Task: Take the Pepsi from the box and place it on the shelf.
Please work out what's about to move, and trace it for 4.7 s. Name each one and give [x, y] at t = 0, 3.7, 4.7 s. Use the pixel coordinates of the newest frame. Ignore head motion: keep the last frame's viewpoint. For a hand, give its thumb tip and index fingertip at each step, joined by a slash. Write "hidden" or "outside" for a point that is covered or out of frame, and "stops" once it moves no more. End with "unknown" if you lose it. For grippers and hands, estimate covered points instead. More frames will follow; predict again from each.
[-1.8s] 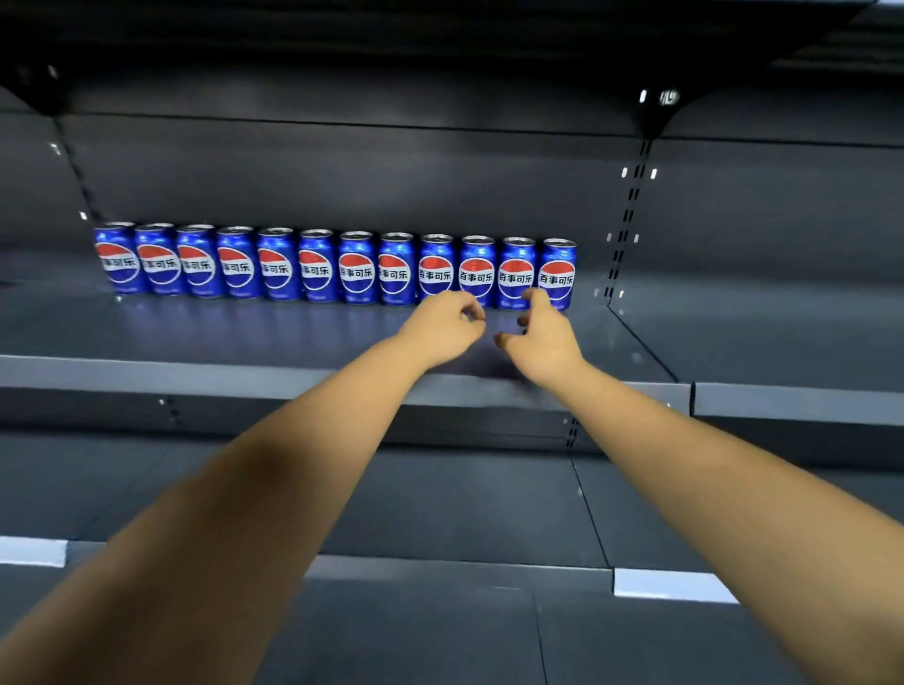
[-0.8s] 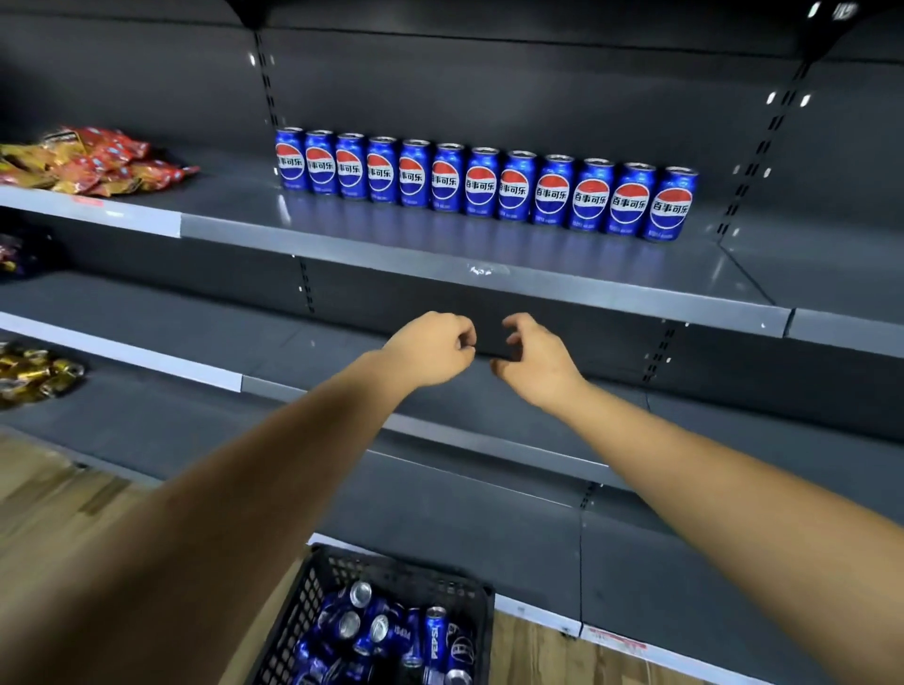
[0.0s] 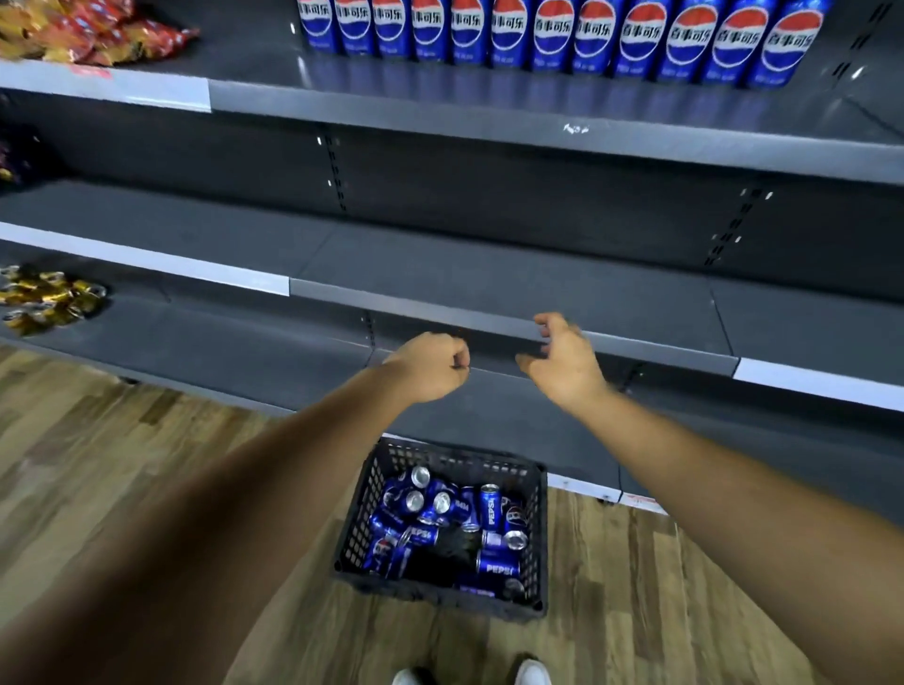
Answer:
left hand: [461, 363]/[462, 367] [453, 539]/[449, 537] [442, 457]/[454, 493]
right hand: [516, 354]/[533, 318] [472, 545]/[479, 532] [435, 435]/[459, 430]

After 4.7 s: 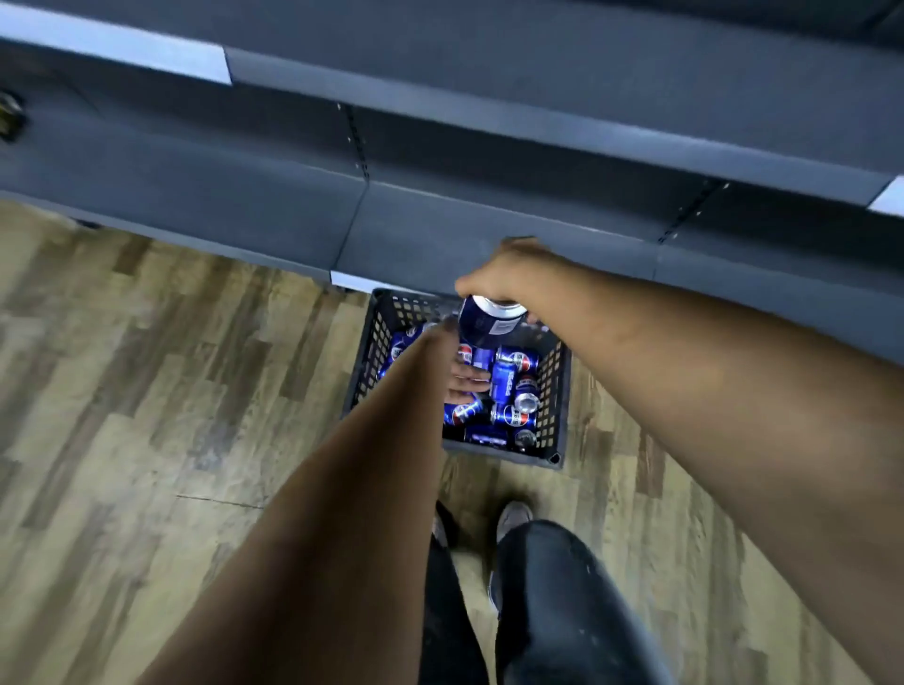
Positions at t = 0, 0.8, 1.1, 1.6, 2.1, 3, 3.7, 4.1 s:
blue Pepsi can: [489, 319] outside outside outside hidden hidden hidden hidden
left hand: [463, 317]/[478, 359] outside outside outside unknown
right hand: [456, 288]/[487, 281] outside/[553, 23] outside/[548, 46] outside unknown

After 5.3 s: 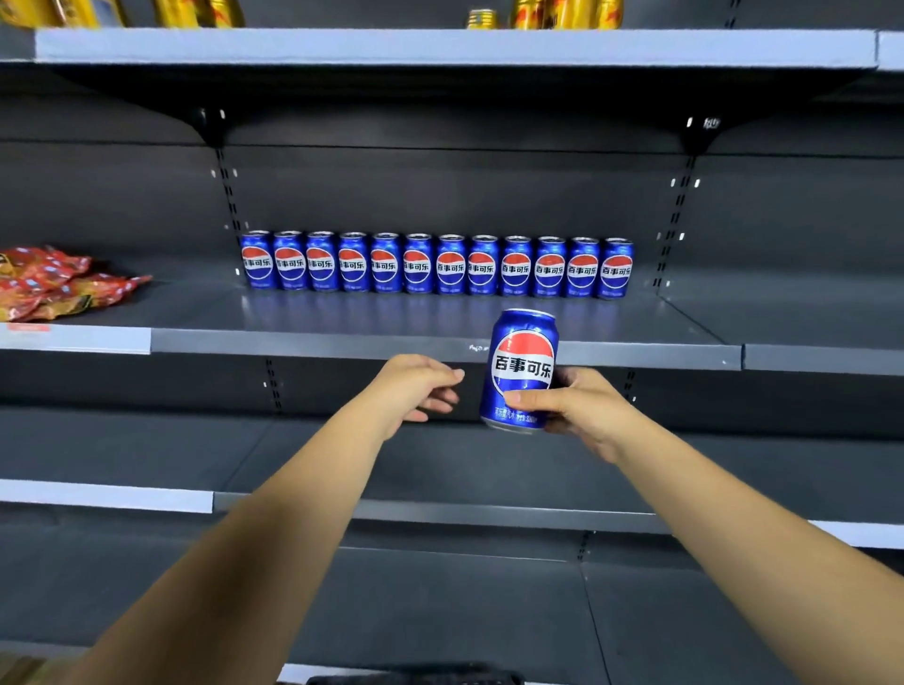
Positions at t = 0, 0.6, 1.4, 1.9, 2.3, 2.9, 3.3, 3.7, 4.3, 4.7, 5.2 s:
blue Pepsi can: [520, 370] [613, 291] [668, 279] [657, 271] [650, 268] [649, 269] [649, 269] [649, 269] [649, 269] [649, 269] hidden
left hand: [465, 371]/[460, 377] [536, 296]/[547, 296] [622, 296]/[628, 298] [602, 288]/[611, 289] [604, 290]/[614, 290] [614, 292]/[609, 287] [591, 321]/[574, 292] [531, 402]/[516, 369] [502, 518]/[483, 492] [368, 571]/[368, 535] [282, 633]/[293, 601]
right hand: [504, 402]/[509, 382] [597, 318]/[598, 306] [657, 304]/[654, 288] [646, 298]/[662, 279] [639, 292]/[650, 273] [652, 304]/[682, 273] [642, 314]/[660, 307] [574, 397]/[585, 382] [529, 515]/[525, 488] [414, 551]/[412, 524] [344, 658]/[356, 624]

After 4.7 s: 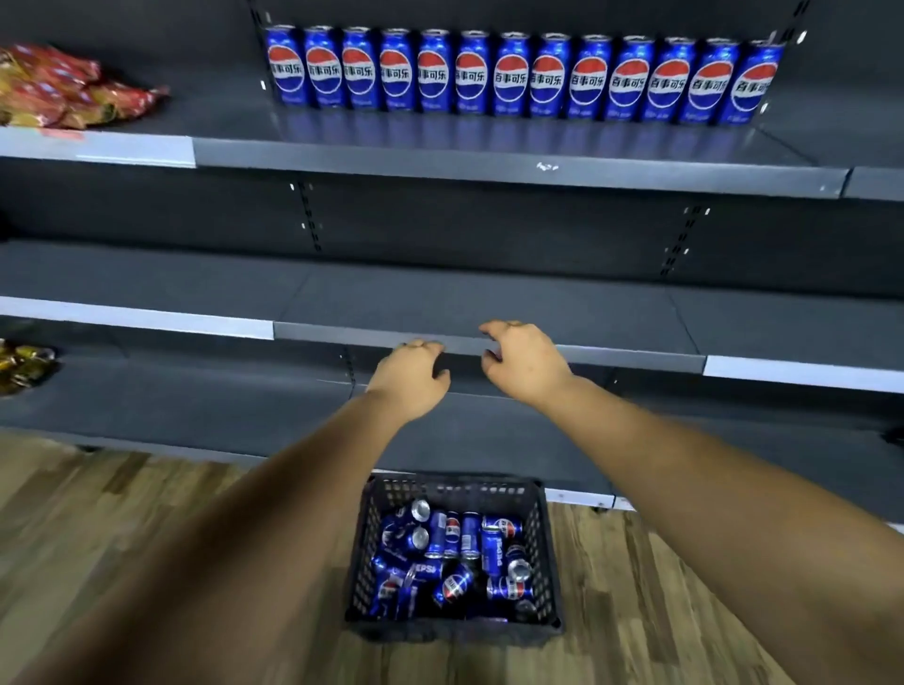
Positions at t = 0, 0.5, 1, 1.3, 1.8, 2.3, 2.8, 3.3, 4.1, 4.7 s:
blue Pepsi can: [391, 564] [391, 564] [391, 564] [391, 564] [391, 564] [404, 573] [410, 561] [429, 527] [447, 366] [394, 220]
left hand: [443, 367]/[438, 342] [363, 419]/[367, 399] [376, 467]/[379, 464] [390, 488]/[392, 488] [383, 546]/[390, 544] [393, 563]/[397, 546] [400, 551]/[399, 547] [416, 514]/[414, 518] [430, 345]/[431, 387] [393, 165]/[402, 207]
right hand: [488, 349]/[482, 330] [420, 436]/[425, 416] [450, 476]/[445, 472] [439, 514]/[432, 505] [398, 578]/[398, 564] [391, 585]/[412, 564] [399, 568]/[422, 554] [423, 513]/[448, 519] [455, 350]/[445, 367] [384, 222]/[394, 238]

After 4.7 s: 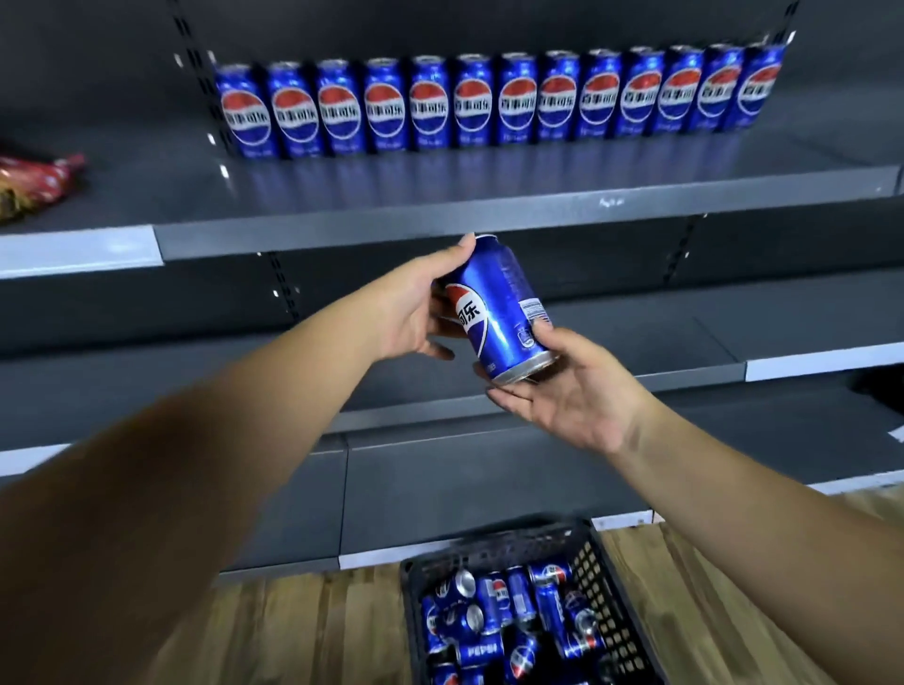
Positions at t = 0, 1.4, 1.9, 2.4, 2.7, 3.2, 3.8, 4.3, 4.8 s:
blue Pepsi can: [494, 309] [463, 189] [459, 197] [469, 205] [468, 207] [466, 208] [479, 201] [443, 209] [326, 133]
left hand: [477, 238]/[491, 288] [457, 63]/[480, 112] [497, 88]/[476, 121] [509, 72]/[497, 117] [494, 65]/[476, 120] [481, 62]/[490, 127] [504, 64]/[510, 126] [435, 48]/[465, 113] [255, 105]/[280, 130]
right hand: [537, 334]/[487, 328] [471, 215]/[418, 218] [433, 239]/[434, 206] [435, 266]/[428, 236] [424, 263]/[462, 231] [425, 289]/[423, 234] [466, 273]/[437, 236] [416, 298]/[408, 253] [309, 217]/[326, 150]

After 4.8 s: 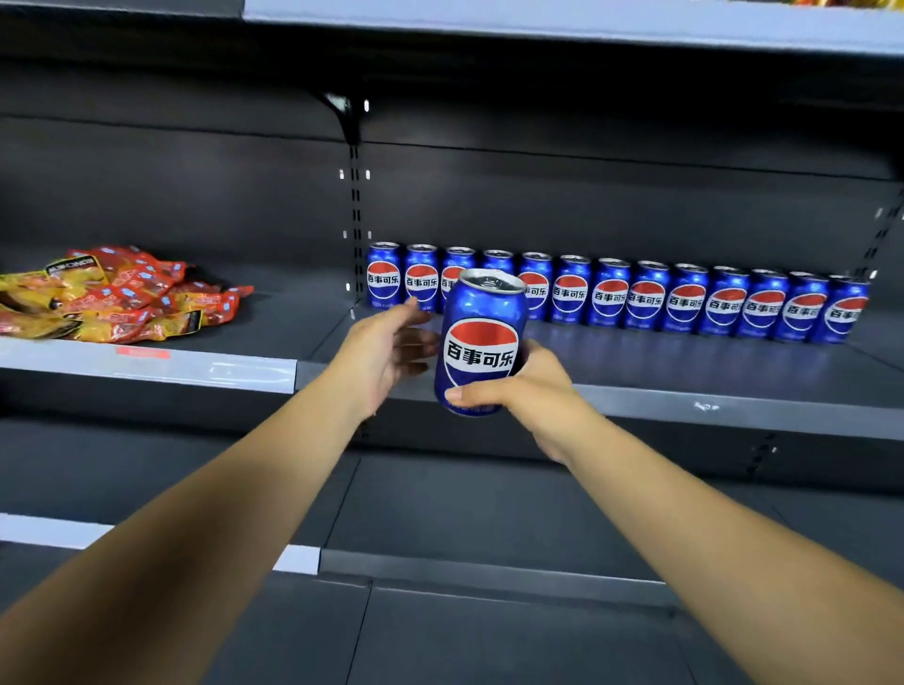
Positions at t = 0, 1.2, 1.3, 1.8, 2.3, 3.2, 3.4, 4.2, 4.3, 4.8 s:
blue Pepsi can: [480, 342] [381, 295] [381, 292] [382, 292] [382, 290] [374, 287] [374, 287] [374, 287] [374, 287] hidden
left hand: [420, 302]/[434, 321] [347, 310]/[360, 298] [347, 312]/[362, 299] [351, 318]/[368, 300] [355, 319]/[369, 294] [343, 353]/[351, 335] [361, 390]/[366, 363] [450, 562]/[446, 534] [461, 572]/[460, 543] outside/[480, 665]
right hand: [447, 400]/[472, 348] [362, 329]/[379, 303] [361, 325]/[381, 301] [372, 328]/[396, 309] [386, 325]/[398, 309] [399, 359]/[409, 326] [418, 396]/[426, 354] [499, 589]/[509, 529] [512, 606]/[521, 540] outside

